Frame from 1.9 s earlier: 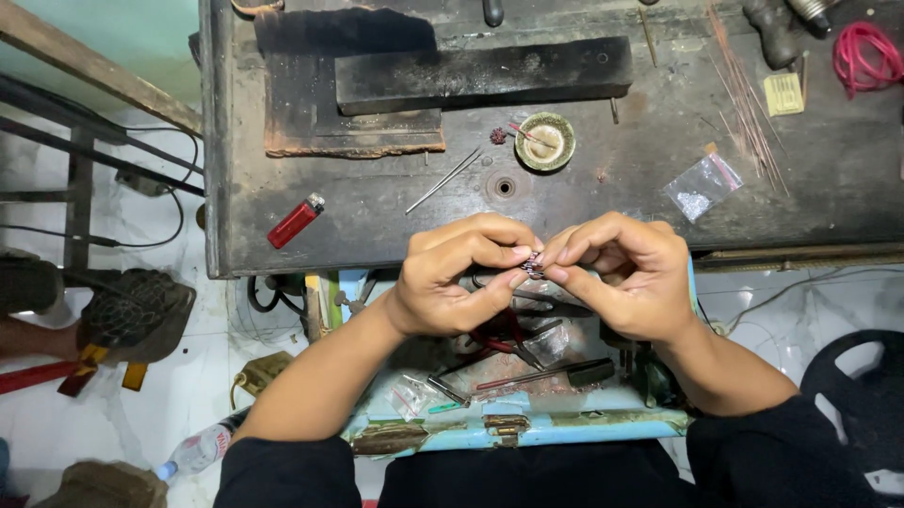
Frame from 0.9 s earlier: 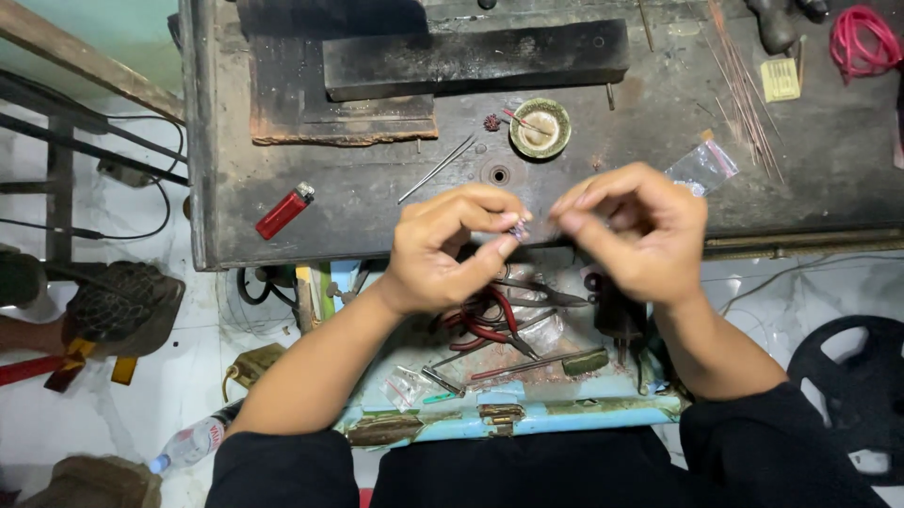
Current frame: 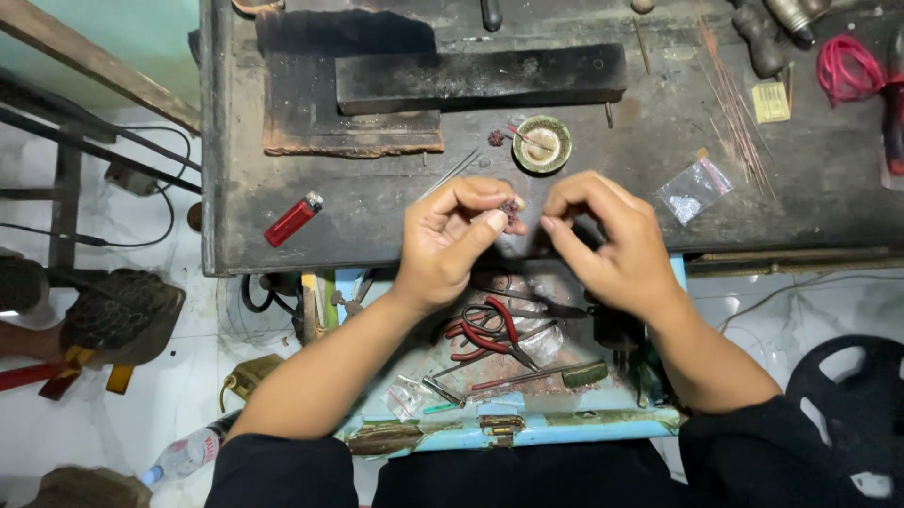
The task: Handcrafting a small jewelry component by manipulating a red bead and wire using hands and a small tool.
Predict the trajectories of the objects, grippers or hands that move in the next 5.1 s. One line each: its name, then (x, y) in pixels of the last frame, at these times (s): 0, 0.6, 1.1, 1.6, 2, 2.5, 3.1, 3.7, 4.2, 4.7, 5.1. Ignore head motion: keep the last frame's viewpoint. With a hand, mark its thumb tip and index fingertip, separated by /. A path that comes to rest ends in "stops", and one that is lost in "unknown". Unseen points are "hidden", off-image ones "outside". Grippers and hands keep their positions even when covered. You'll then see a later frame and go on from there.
small red beaded jewelry piece: (510, 209) (531, 226) (531, 225) (501, 200) (500, 201) (500, 202) (502, 199) (530, 227) stops
left hand: (504, 217)/(504, 205) (520, 231)/(518, 224) (522, 229)/(520, 225) (491, 206)/(494, 201) (486, 203)/(491, 205) (487, 201)/(492, 206) (490, 203)/(494, 204) (524, 232)/(522, 226) stops
right hand: (546, 221)/(550, 217) (546, 229)/(562, 229) (544, 225)/(563, 229) (540, 217)/(544, 215) (542, 221)/(540, 224) (542, 221)/(537, 225) (542, 221)/(536, 223) (548, 229)/(556, 227) stops

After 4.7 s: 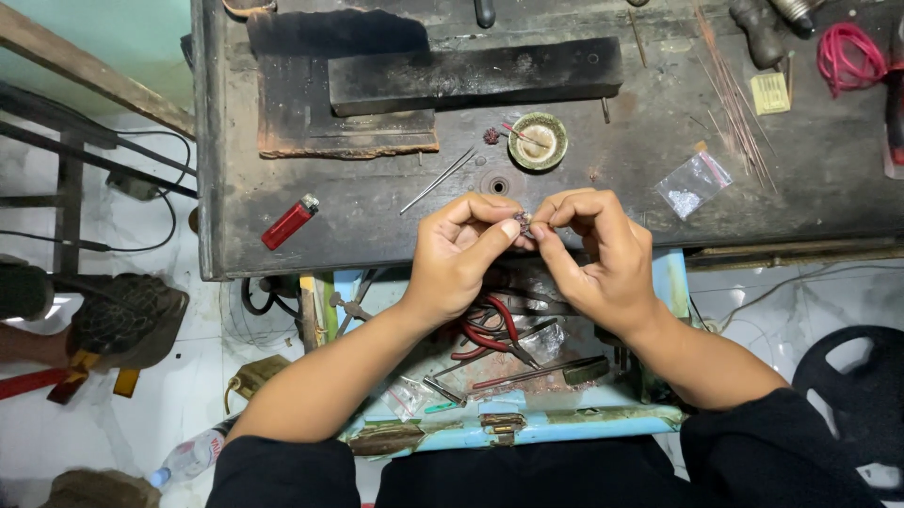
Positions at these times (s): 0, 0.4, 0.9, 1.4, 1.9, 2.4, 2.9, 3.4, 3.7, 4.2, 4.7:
right hand: (537, 221)/(556, 227) (537, 218)/(556, 223) (533, 216)/(544, 219) (520, 223)/(524, 221) (519, 221)/(521, 219) (520, 223)/(529, 226) stops

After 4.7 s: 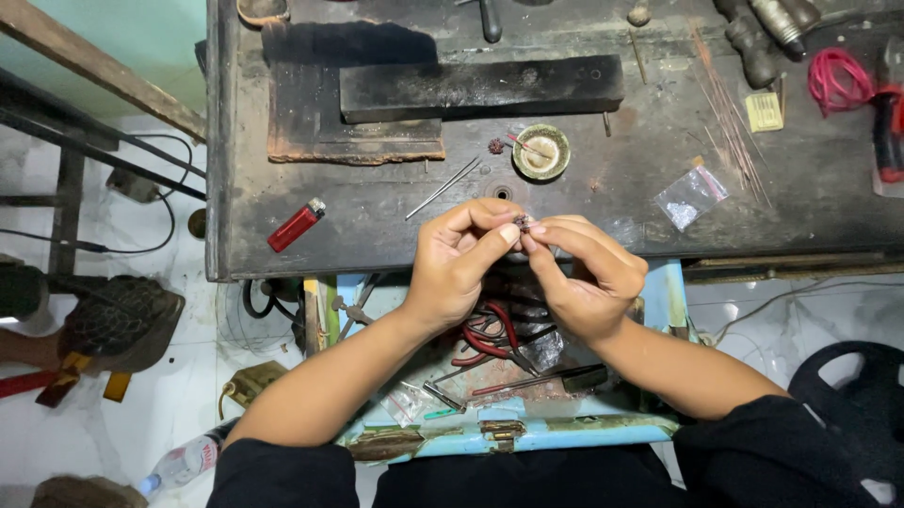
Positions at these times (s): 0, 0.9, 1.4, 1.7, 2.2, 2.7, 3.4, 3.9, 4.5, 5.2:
small red beaded jewelry piece: (523, 223) (521, 223) (536, 251) (544, 263) (546, 261) (545, 268) (543, 272) stops
left hand: (513, 228)/(510, 225) (515, 229)/(508, 233) (531, 255)/(534, 238) (533, 260)/(534, 252) (528, 264)/(525, 257) (530, 275)/(531, 271) (527, 281)/(531, 275) (517, 300)/(528, 277) (517, 294)/(529, 276) (518, 290)/(527, 276)
right hand: (523, 235)/(534, 238) (524, 236)/(532, 239) (542, 250)/(548, 227) (541, 263)/(560, 255) (544, 268)/(565, 255) (545, 272)/(566, 260) (541, 284)/(556, 266) (539, 285)/(553, 272) stops

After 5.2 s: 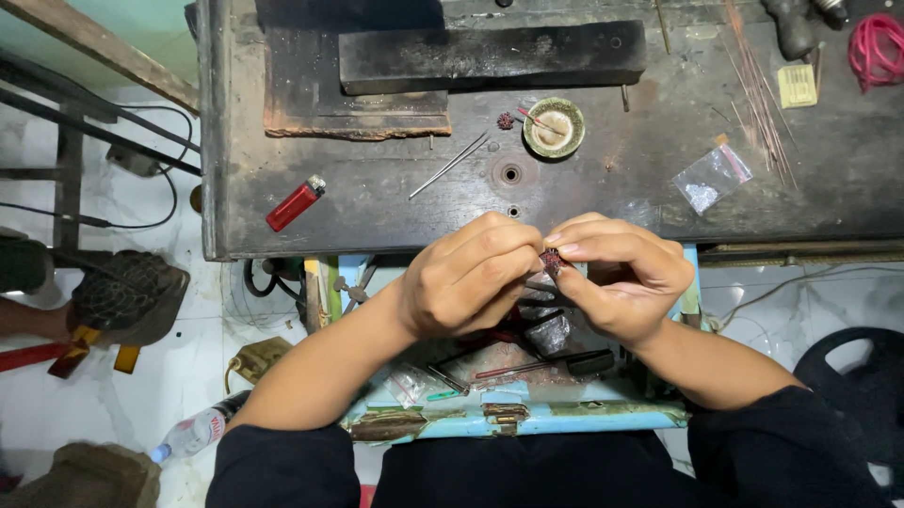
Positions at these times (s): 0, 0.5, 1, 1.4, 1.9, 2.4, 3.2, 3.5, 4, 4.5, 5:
small red beaded jewelry piece: (551, 260) (550, 261) (550, 259) (550, 258) (552, 255) (555, 252) (588, 182) (596, 157) (608, 167) (613, 168) (616, 173)
left hand: (530, 278)/(540, 262) (531, 272)/(539, 262) (528, 273)/(535, 261) (528, 269)/(536, 260) (531, 267)/(538, 257) (540, 265)/(535, 252) (487, 162)/(484, 153) (486, 159)/(484, 149) (490, 161)/(485, 149) (491, 163)/(486, 149) (490, 167)/(487, 162)
right hand: (550, 269)/(565, 259) (549, 267)/(564, 256) (548, 264)/(564, 256) (547, 265)/(563, 254) (551, 262)/(568, 249) (551, 255)/(577, 244) (579, 186)/(632, 167) (582, 160)/(657, 138) (571, 168)/(642, 159) (574, 167)/(648, 159) (585, 179)/(650, 169)

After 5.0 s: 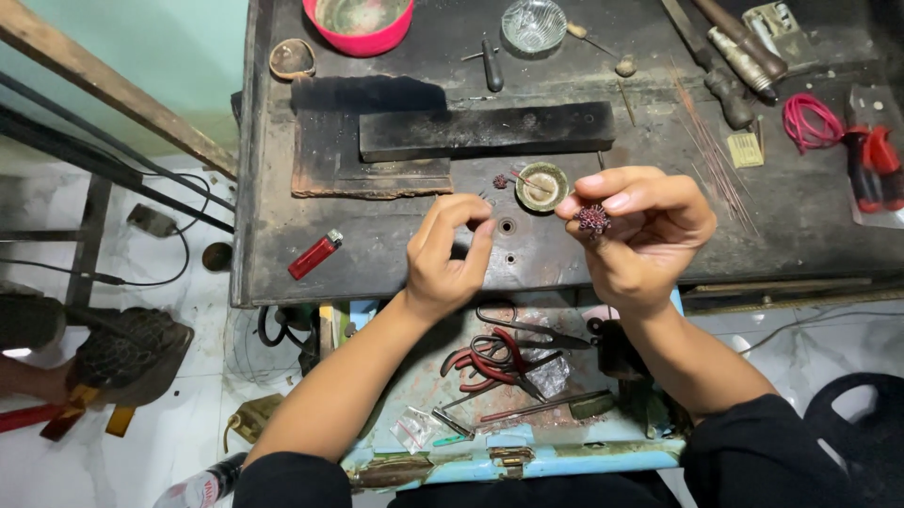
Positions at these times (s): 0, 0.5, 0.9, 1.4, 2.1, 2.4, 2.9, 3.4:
small red beaded jewelry piece: (592, 220) (553, 267) (524, 283) stops
left hand: (489, 219)/(487, 214) (501, 302)/(503, 286) (500, 295)/(506, 289) (497, 299)/(506, 288) (493, 297)/(504, 288) (491, 295)/(503, 288) (490, 291)/(506, 287) (484, 291)/(500, 282)
right hand: (567, 225)/(619, 217) (539, 282)/(572, 264) (526, 299)/(548, 282) (521, 297)/(540, 281) (517, 296)/(535, 286) (517, 296)/(535, 283) (515, 293)/(533, 283) (522, 283)/(534, 276)

